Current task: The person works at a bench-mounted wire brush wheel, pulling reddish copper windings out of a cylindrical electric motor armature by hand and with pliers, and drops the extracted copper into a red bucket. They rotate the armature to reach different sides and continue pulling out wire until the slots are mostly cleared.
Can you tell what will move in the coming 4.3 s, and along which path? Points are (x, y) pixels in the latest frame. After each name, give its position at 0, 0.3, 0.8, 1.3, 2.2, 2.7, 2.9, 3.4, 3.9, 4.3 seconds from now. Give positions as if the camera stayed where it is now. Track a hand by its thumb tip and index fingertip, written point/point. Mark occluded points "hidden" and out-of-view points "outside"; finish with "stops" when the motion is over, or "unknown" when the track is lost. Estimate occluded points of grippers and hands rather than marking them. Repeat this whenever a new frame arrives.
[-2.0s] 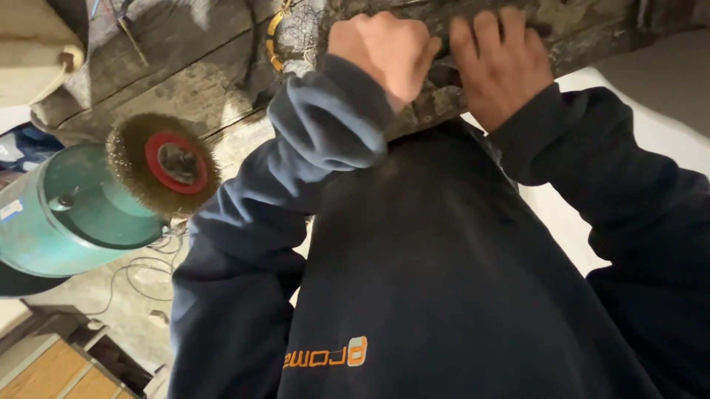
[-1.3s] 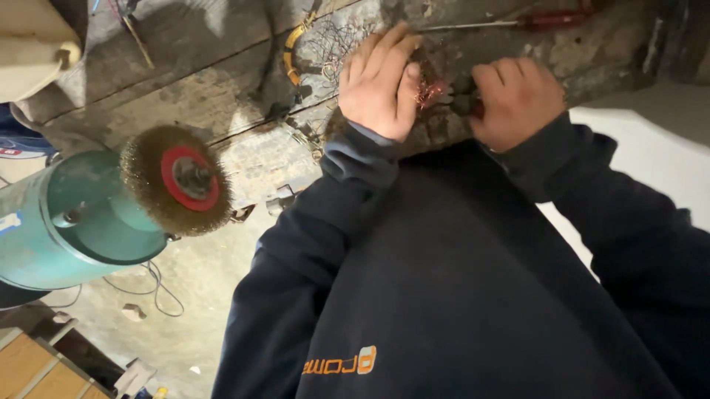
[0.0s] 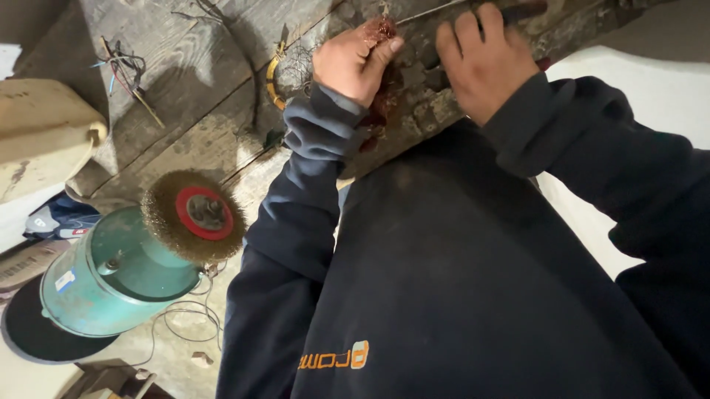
cylindrical motor core: (372, 89) (373, 85) (377, 93) (372, 90) (365, 102) (362, 104) stops
red and black cutting pliers: (455, 67) (445, 75) (451, 77) (454, 81) (446, 94) (438, 84) (432, 92) (431, 87) (432, 78) (443, 83)
small copper wire bundle: (380, 31) (382, 27) (387, 39) (385, 51) (378, 61) (371, 51) (371, 50) (373, 61) (362, 66) (366, 65)
left hand: (400, 40)/(392, 31) (398, 39)/(386, 37) (407, 46)/(400, 40) (404, 53)/(397, 44) (394, 62)/(385, 57) (387, 59)/(379, 53) (387, 57)/(379, 53) (386, 65)/(382, 56) (378, 71)/(371, 64) (377, 62)/(373, 62)
right hand: (457, 59)/(454, 27) (456, 70)/(457, 50) (464, 69)/(460, 43) (458, 89)/(457, 60) (449, 102)/(434, 68) (447, 75)/(432, 38) (437, 87)/(421, 63) (435, 88)/(422, 68) (426, 67)/(407, 54) (441, 90)/(437, 77)

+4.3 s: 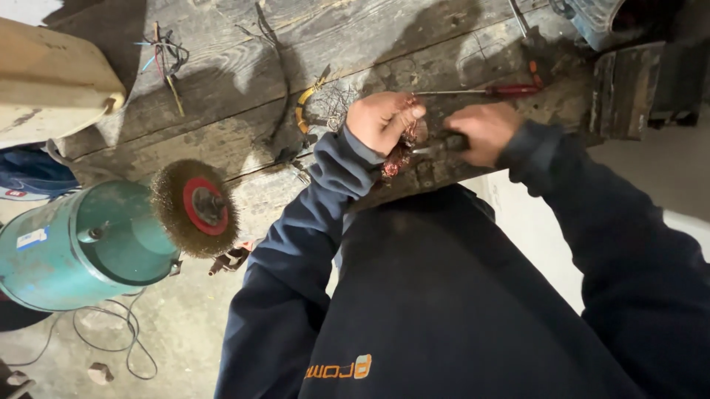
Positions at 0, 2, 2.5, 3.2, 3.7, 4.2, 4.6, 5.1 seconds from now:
cylindrical motor core: (397, 144) hidden (378, 179) (378, 179) (391, 197) (387, 189) (363, 196) (348, 186)
red and black cutting pliers: (460, 142) hidden (475, 167) stops
large copper wire bundle: (395, 163) (395, 163) (395, 163) (393, 206) (394, 169) (387, 171) (363, 160) (371, 172)
left hand: (422, 111)/(417, 110) (287, 225)/(287, 220) (336, 272)/(338, 254) (379, 231)/(366, 224) (385, 160)/(366, 149) (371, 161)/(349, 148) (346, 191)/(339, 181) (348, 211)/(340, 195)

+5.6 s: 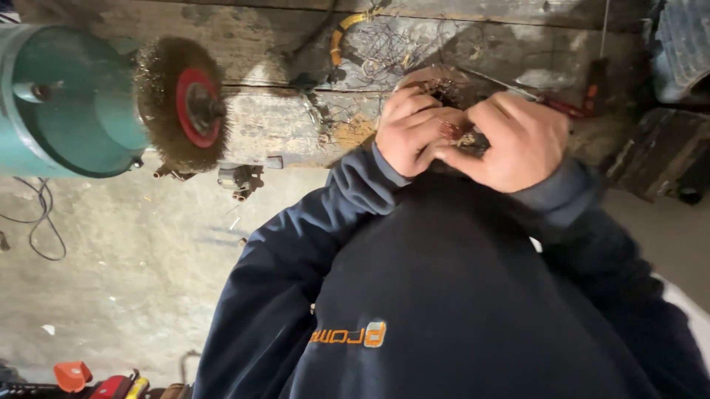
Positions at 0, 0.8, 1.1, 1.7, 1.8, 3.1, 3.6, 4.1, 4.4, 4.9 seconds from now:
cylindrical motor core: (435, 102) (432, 107) (421, 114) (424, 109) (425, 109) (418, 112) stops
large copper wire bundle: (457, 131) (440, 161) (439, 173) (456, 164) (460, 162) hidden hidden hidden (443, 151) (452, 161)
left hand: (447, 140)/(454, 119) (442, 148)/(459, 126) (445, 152)/(459, 134) (441, 163)/(458, 136) (454, 176)/(463, 150) (437, 183)/(437, 160) (430, 189)/(410, 180) (435, 209)/(428, 201) (448, 174)/(434, 167) (387, 164)/(374, 158)
right hand: (441, 140)/(469, 124) (430, 164)/(445, 154) (434, 178)/(443, 167) (442, 174)/(443, 168) (501, 122)/(503, 113) (490, 111)/(507, 63) (458, 138)/(466, 94) (503, 135)/(515, 110) (464, 185)/(479, 154) (471, 177)/(472, 173)

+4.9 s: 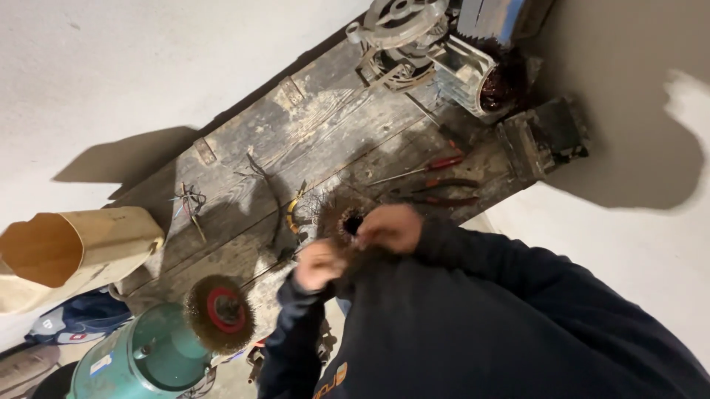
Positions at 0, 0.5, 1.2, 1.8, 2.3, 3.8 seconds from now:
cylindrical motor core: (351, 223) (351, 223) (349, 217) (336, 210) (338, 211) (357, 190)
red and black cutting pliers: (438, 193) (438, 193) (438, 193) (425, 177) (435, 183) (415, 174)
large copper wire bundle: (360, 244) (366, 246) (331, 222) (327, 202) (320, 201) (348, 176)
left hand: (331, 271)/(321, 272) (317, 227)/(316, 227) (352, 236)/(339, 222) (329, 210)/(316, 187) (324, 190)/(321, 188) (352, 163)/(342, 173)
right hand: (371, 247)/(367, 245) (367, 252)/(370, 242) (329, 223)/(331, 213) (402, 199)/(401, 175) (410, 214)/(402, 198) (406, 174)/(397, 165)

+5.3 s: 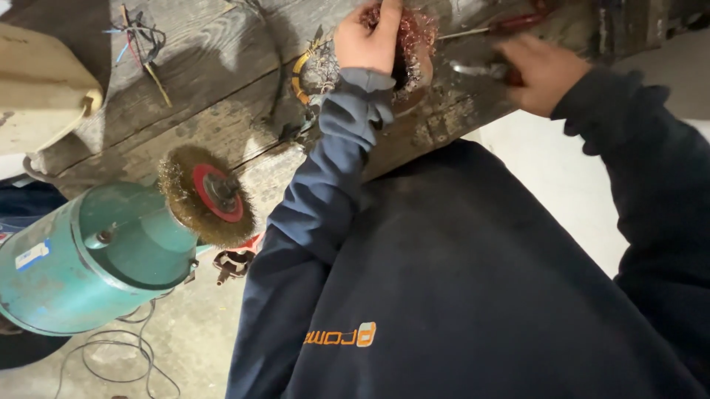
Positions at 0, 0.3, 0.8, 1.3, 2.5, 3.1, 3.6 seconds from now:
cylindrical motor core: (402, 75) (405, 70) (400, 67) (403, 61) (408, 71) (401, 66) (404, 64)
red and black cutting pliers: (505, 73) (469, 54) (464, 43) (462, 50) (474, 43) (467, 49) (462, 58)
large copper wire bundle: (408, 33) (409, 30) (412, 41) (418, 21) (421, 30) stops
left hand: outside/(388, 2) outside (418, 16)/(408, 9) (410, 1)/(399, 0) (410, 7)/(402, 3) (414, 2)/(407, 8) outside/(409, 1)
right hand: (503, 90)/(496, 48) (474, 42)/(473, 2) (475, 42)/outside (463, 63)/(484, 19) (477, 68)/(493, 45) (479, 47)/(489, 51) (465, 59)/(471, 33)

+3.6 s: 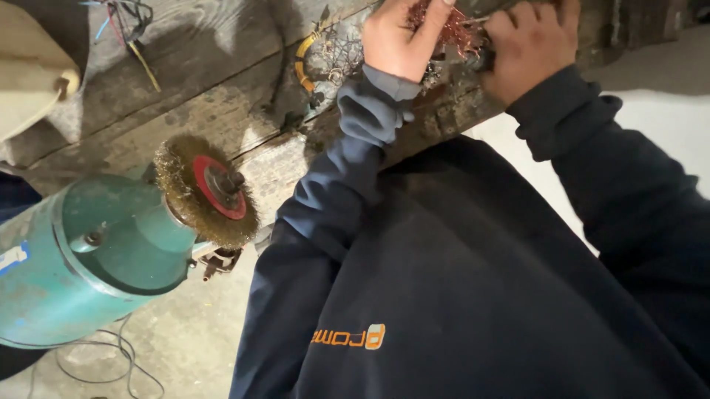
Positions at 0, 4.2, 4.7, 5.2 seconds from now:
cylindrical motor core: (427, 64) (372, 91) (371, 89) (361, 86)
red and black cutting pliers: (486, 58) hidden hidden (433, 32)
large copper wire bundle: (449, 28) (366, 72) (361, 73) (315, 144)
left hand: outside (343, 44)/(354, 53) (334, 43)/(347, 57) (275, 124)/(304, 126)

